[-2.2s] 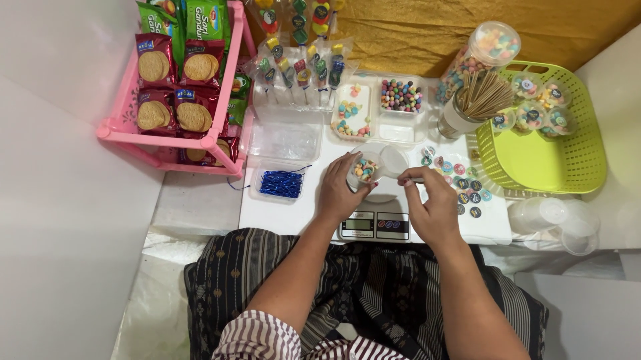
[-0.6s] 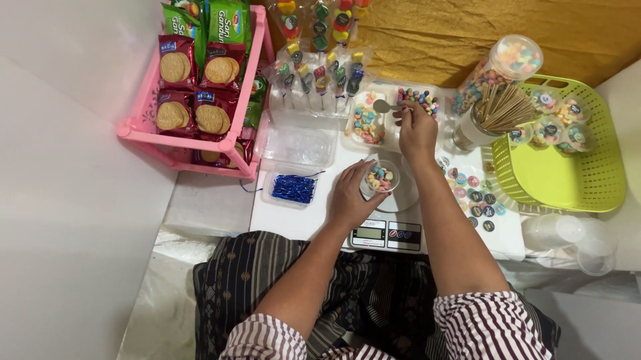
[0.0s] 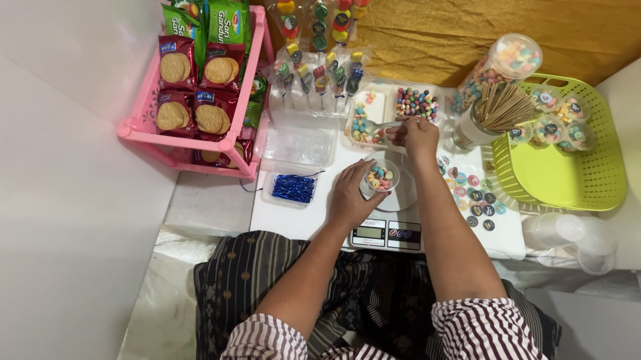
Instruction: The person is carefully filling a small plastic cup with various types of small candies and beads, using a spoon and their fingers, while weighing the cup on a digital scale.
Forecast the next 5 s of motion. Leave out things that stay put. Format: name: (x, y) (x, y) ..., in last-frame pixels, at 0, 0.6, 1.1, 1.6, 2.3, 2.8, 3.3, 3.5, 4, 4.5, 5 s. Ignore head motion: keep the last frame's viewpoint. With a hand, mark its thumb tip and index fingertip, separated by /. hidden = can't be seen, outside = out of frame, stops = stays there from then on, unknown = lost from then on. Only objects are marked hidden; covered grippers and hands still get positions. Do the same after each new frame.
small metal spoon: (388, 125) (411, 136) (411, 172) (407, 186) (409, 185) (410, 187) (410, 187) (405, 188) stops
right hand: (411, 122)/(399, 119) (448, 139)/(436, 132) (435, 176)/(423, 174) (418, 186)/(406, 185) (425, 185)/(413, 184) (425, 188)/(414, 187) (427, 190)/(416, 190) (416, 191)/(405, 191) (420, 186)/(407, 187) (420, 186)/(409, 187) (416, 189)/(405, 189)

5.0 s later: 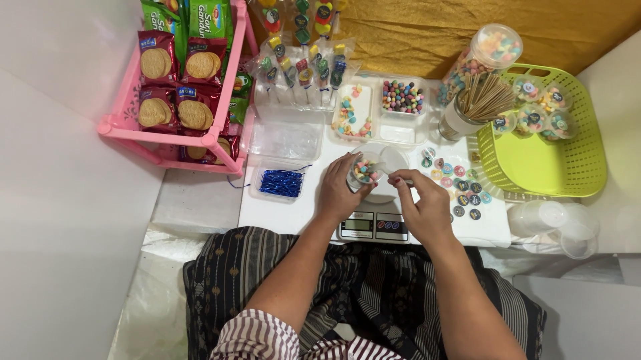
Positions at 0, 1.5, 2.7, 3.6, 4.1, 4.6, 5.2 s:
small metal spoon: (389, 176) (389, 175) (392, 180) (399, 195) (398, 198) (397, 187) (390, 193)
right hand: (400, 178)/(389, 178) (400, 178)/(390, 180) (392, 185)/(385, 173) (415, 206)/(423, 195) (422, 209)/(414, 205) (411, 183)/(405, 178) (393, 186)/(385, 158)

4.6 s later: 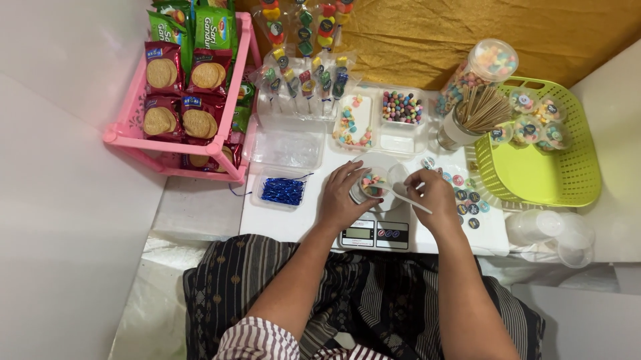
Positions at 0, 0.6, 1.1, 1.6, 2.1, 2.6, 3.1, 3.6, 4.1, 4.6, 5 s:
small metal spoon: (400, 196) (393, 202) (360, 249) (360, 245) (407, 145) (372, 114) (373, 121) (388, 123) (398, 173) (395, 185) (397, 185)
right hand: (413, 192)/(408, 187) (396, 196)/(388, 167) (388, 204)/(387, 188) (352, 264)/(350, 259) (433, 140)/(417, 139) (388, 110)/(380, 108) (392, 117)/(387, 114) (415, 124)/(408, 119) (415, 179)/(408, 173) (407, 189)/(398, 185) (411, 189)/(401, 186)

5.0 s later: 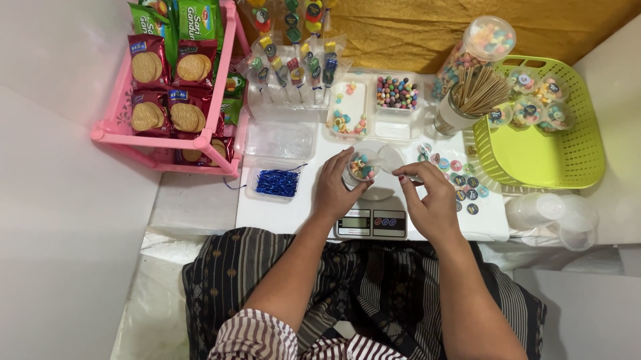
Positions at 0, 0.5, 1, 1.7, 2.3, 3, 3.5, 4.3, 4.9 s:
small metal spoon: (390, 172) (389, 174) (387, 173) (383, 174) (388, 172) (385, 176) (384, 174) (384, 172) (381, 109)
right hand: (404, 175)/(394, 173) (402, 180)/(394, 178) (397, 176)/(389, 173) (392, 177)/(382, 172) (400, 174)/(390, 172) (395, 180)/(385, 178) (394, 179)/(385, 179) (395, 177)/(386, 176) (390, 115)/(382, 106)

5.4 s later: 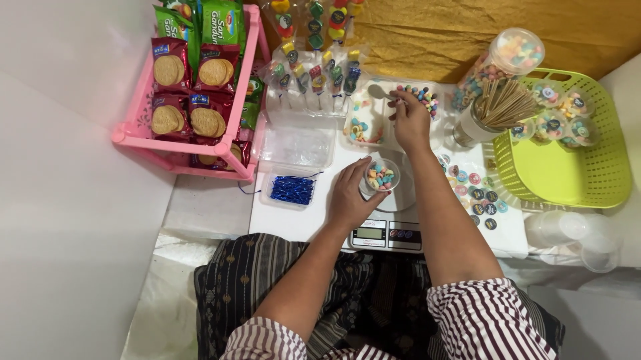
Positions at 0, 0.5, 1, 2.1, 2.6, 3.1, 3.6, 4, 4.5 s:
small metal spoon: (391, 97) (389, 120) (394, 130) (413, 164) (413, 171) (410, 181) stops
right hand: (401, 100)/(391, 94) (405, 116)/(395, 113) (409, 125)/(397, 123) (440, 166)/(433, 161) (431, 176)/(423, 170) (426, 186)/(418, 182) (422, 189)/(412, 183) (423, 188)/(414, 185) (427, 189)/(418, 187)

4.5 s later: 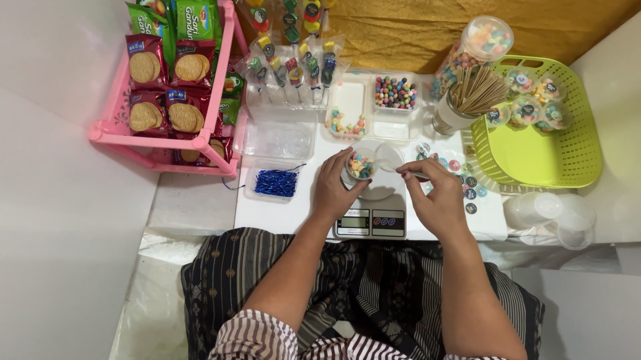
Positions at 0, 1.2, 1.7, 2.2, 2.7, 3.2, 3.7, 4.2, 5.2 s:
right hand: (407, 173)/(398, 171) (403, 171)/(394, 170) (403, 170)/(394, 168) (399, 178)/(391, 177) (396, 175)/(389, 173) (398, 171)/(390, 170) (395, 170)/(387, 166) (393, 170)/(384, 168) (399, 167)/(389, 163)

